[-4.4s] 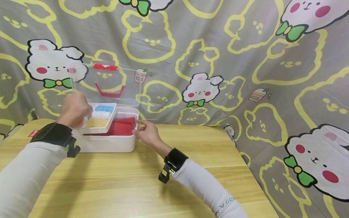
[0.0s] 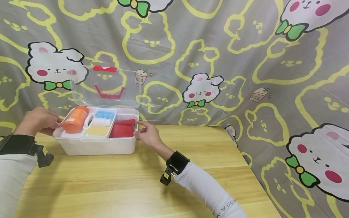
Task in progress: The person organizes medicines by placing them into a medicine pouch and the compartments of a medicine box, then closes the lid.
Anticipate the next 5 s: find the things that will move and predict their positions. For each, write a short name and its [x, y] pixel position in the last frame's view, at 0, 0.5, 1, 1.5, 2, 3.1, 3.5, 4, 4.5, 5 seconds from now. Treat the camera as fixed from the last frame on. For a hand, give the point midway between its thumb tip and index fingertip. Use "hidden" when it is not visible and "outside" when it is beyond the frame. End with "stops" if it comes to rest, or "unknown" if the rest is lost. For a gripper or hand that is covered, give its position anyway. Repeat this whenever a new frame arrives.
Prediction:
white first-aid box with clear hinged lid: [98, 137] [105, 138] [129, 141] [148, 149] stops
white compartment tray with medicines: [88, 124] [95, 124] [120, 128] [138, 137] [139, 141] stops
right hand: [135, 128] [143, 128] [166, 134] [185, 143] [187, 148] [191, 120] [184, 112] [179, 111] [183, 106] [189, 103]

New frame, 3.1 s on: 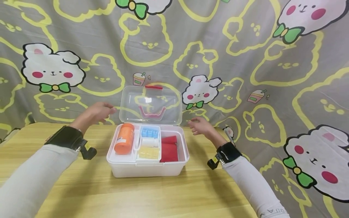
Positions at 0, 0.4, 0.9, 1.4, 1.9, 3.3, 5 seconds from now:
left hand: [113, 109] [117, 108] [124, 105] [119, 96] [116, 94] [115, 115] [116, 135]
right hand: [190, 121] [182, 114] [178, 113] [181, 108] [187, 104] [159, 122] [153, 169]

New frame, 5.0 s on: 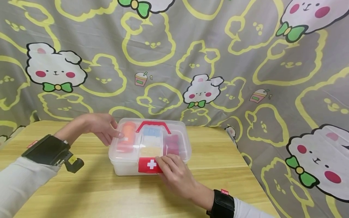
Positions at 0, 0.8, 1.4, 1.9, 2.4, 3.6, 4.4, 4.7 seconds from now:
white first-aid box with clear hinged lid: [151, 149] [150, 149] [151, 149] [151, 148] [152, 147] [153, 130] stops
white compartment tray with medicines: [139, 142] [139, 142] [139, 142] [139, 142] [142, 140] [144, 124] stops
left hand: [119, 134] [122, 129] [137, 153] [135, 154] [135, 152] [141, 131] [144, 135] [143, 135]
right hand: [156, 169] [155, 169] [154, 167] [165, 154] [164, 154] [165, 134] [161, 135] [161, 135]

